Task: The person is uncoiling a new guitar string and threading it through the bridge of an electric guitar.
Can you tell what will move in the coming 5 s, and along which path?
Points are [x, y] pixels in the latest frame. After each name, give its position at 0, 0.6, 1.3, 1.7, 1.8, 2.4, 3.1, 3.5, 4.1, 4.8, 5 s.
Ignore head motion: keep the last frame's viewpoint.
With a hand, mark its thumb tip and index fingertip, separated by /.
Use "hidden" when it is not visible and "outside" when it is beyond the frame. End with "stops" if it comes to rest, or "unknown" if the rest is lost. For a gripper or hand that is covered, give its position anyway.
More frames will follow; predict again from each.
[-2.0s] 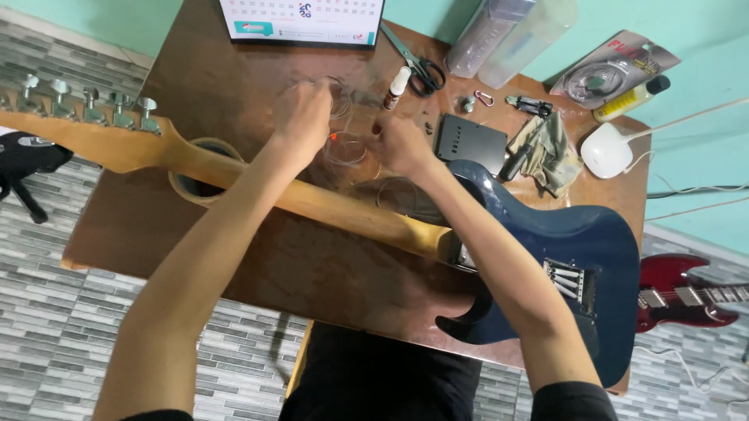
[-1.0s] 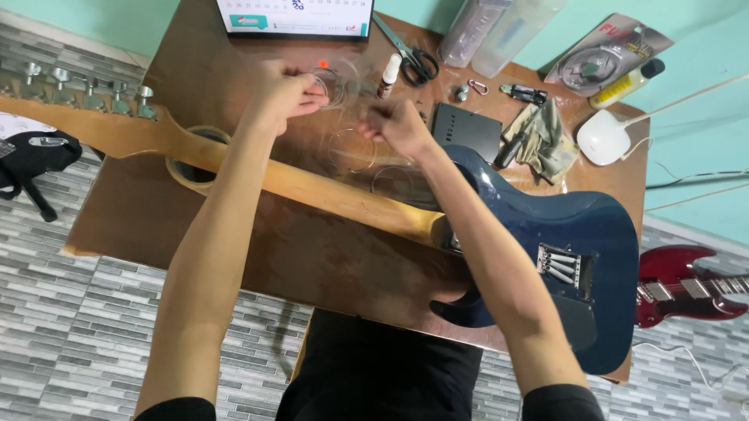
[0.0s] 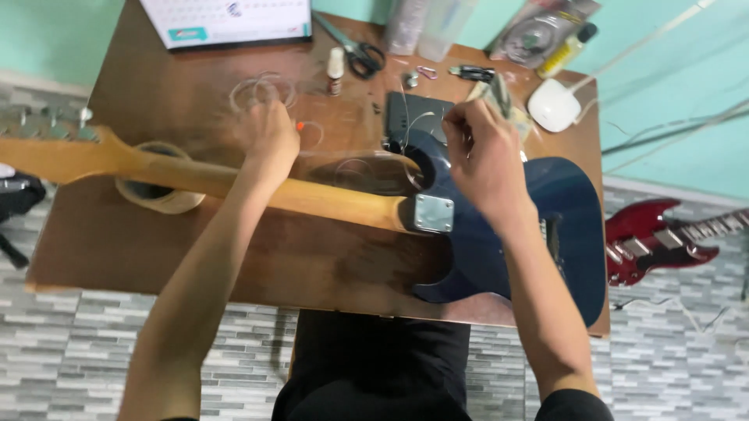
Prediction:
thin guitar string: [428, 136] [428, 305] [403, 304] [391, 312] [394, 312] [409, 311] [420, 316] [420, 311] [422, 303] [444, 283] [451, 278]
left hand: [291, 117]/[278, 113] [409, 283]/[423, 283] [384, 283]/[393, 286] [356, 288]/[376, 295] [357, 286]/[378, 295] [377, 283]/[394, 299] [388, 287]/[403, 304] [389, 283]/[405, 300] [391, 275]/[405, 290] [413, 256]/[427, 271] [416, 246]/[433, 263]
right hand: [452, 122]/[448, 123] [528, 293]/[528, 277] [430, 229]/[454, 209] [428, 255]/[448, 233] [473, 257]/[484, 241] [572, 248]/[554, 225] [569, 258]/[554, 226] [575, 260]/[554, 224] [592, 269]/[573, 248] [595, 281]/[579, 266] [591, 271]/[579, 257]

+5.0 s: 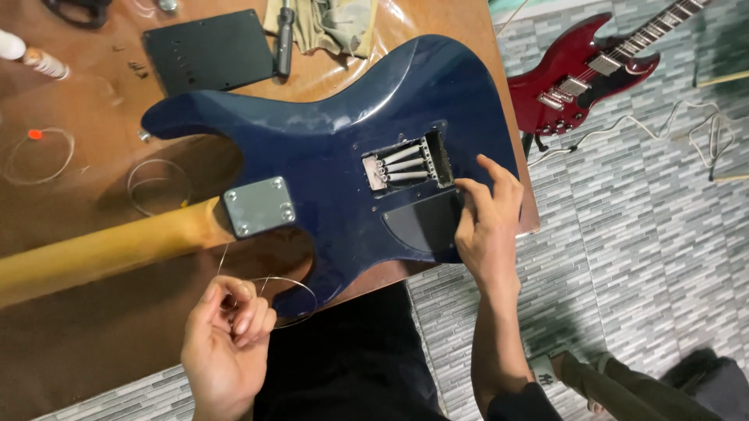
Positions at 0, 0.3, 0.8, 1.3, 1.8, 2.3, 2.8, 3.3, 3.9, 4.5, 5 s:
thin guitar string: [283, 303] [290, 282] [334, 294] [287, 341] [281, 367] outside [251, 406] [250, 410] [257, 413] [276, 408] [278, 417]
left hand: [215, 288]/[245, 301] [226, 268]/[254, 282] [279, 266]/[326, 278] [267, 314]/[286, 311] [261, 361]/[279, 348] outside outside [245, 408]/[248, 414] outside [257, 407]/[263, 406] [262, 377]/[273, 378]
right hand: [474, 197]/[456, 184] [463, 188]/[443, 177] [340, 276]/[328, 233] [327, 330]/[325, 322] [297, 394]/[320, 382] [290, 396]/[289, 390] [275, 395]/[277, 396] outside/[254, 420] [266, 417]/[264, 411] [292, 390]/[290, 370] outside/[275, 417]

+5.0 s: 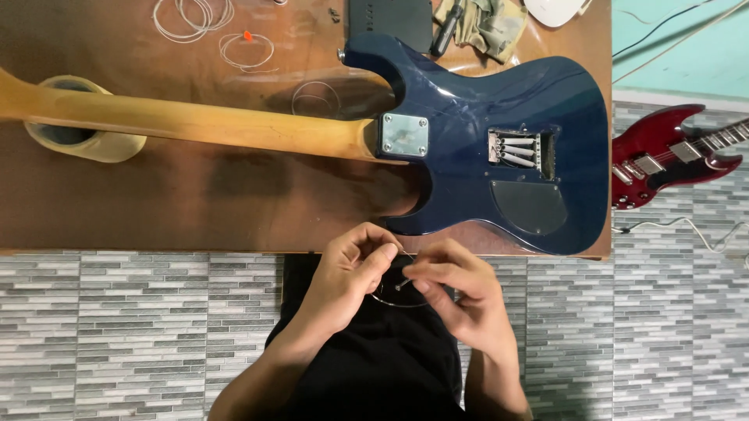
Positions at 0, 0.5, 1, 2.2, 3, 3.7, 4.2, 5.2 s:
thin guitar string: [400, 281] [433, 280] [439, 277] [427, 282] [422, 268] [428, 265] [399, 231] [443, 277]
left hand: [394, 248]/[398, 254] [420, 265]/[419, 270] [427, 265]/[431, 258] [421, 251]/[427, 255] [397, 233]/[405, 241] [400, 228]/[408, 236] [350, 204]/[365, 211] [394, 244]/[407, 248]
right hand: [415, 281]/[404, 275] [457, 282]/[483, 256] [465, 274]/[460, 263] [464, 298]/[441, 300] [444, 254]/[433, 239] [481, 266]/[466, 246] [506, 267]/[496, 256] [449, 276]/[446, 264]

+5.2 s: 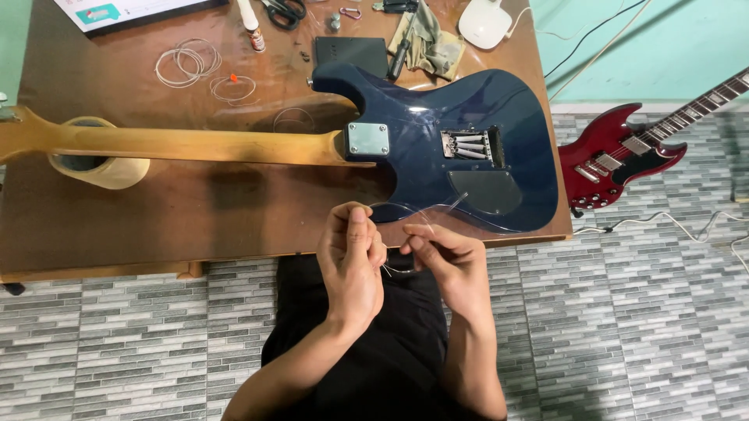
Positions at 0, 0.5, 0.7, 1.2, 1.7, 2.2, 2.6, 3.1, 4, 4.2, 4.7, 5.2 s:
thin guitar string: [404, 237] [398, 256] [402, 238] [398, 239] [396, 218] [389, 203] [369, 226] [338, 206] [384, 259] [366, 243] [385, 257] [380, 269]
left hand: [358, 212]/[370, 215] [372, 207]/[381, 214] [370, 207]/[382, 215] [373, 207]/[384, 211] [348, 193]/[360, 200] [343, 197]/[355, 201] [342, 188]/[348, 187] [300, 156]/[300, 155] [347, 287]/[348, 285] [306, 253]/[311, 214] [365, 269]/[372, 252] [367, 273]/[379, 272]
right hand: [411, 239]/[405, 228] [423, 287]/[404, 297] [437, 251]/[421, 235] [418, 258]/[410, 254] [439, 254]/[430, 224] [408, 229]/[418, 213] [401, 290]/[386, 279] [416, 332]/[412, 311] [423, 248]/[420, 235] [406, 244]/[398, 235] [405, 264]/[404, 260] [381, 282]/[376, 255]

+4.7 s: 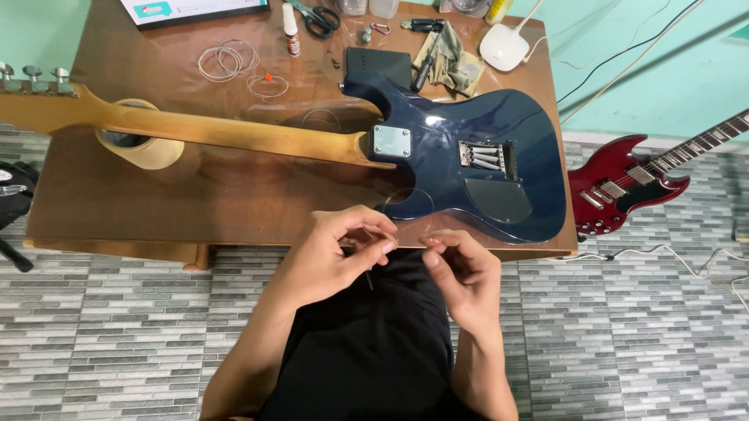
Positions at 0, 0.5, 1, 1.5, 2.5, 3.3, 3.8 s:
thin guitar string: [407, 240] [403, 248] [418, 262] [413, 245] [430, 254] [411, 261] [420, 241]
left hand: [389, 248]/[397, 233] [391, 251]/[401, 252] [392, 274]/[402, 276] [381, 244]/[375, 257] [432, 249]/[441, 250] [410, 223]/[422, 235] [379, 209]/[386, 214]
right hand: [425, 248]/[424, 245] [403, 261]/[402, 234] [443, 252]/[437, 255] [450, 261]/[443, 263] [423, 255]/[406, 277] [414, 270]/[417, 247] [488, 220]/[476, 221]

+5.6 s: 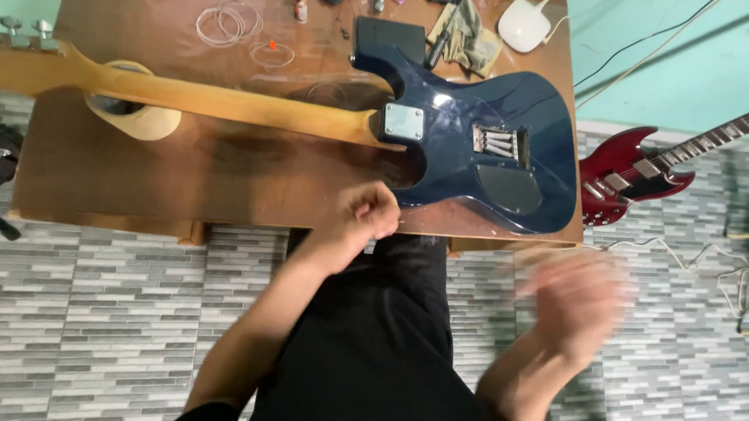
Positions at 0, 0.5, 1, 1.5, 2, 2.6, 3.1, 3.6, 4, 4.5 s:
thin guitar string: [439, 236] [463, 239] [406, 261] [404, 238] [404, 237] [404, 264] [411, 278] [404, 295] [408, 284] [391, 273]
left hand: [392, 203]/[380, 207] [290, 205]/[282, 212] [389, 229]/[391, 239] [391, 253]/[398, 238] [398, 244]/[402, 238] [394, 264]/[395, 271] [394, 282]/[395, 288] [384, 277]/[384, 281] [372, 285]/[371, 291] [358, 276]/[360, 282]
right hand: [564, 287]/[535, 295] [661, 270]/[653, 260] [545, 295]/[532, 274] [416, 240]/[408, 237] [406, 246]/[404, 241] [414, 271]/[405, 268] [424, 277]/[425, 281] [421, 309]/[419, 309] [438, 291]/[444, 307] [430, 277]/[427, 279]

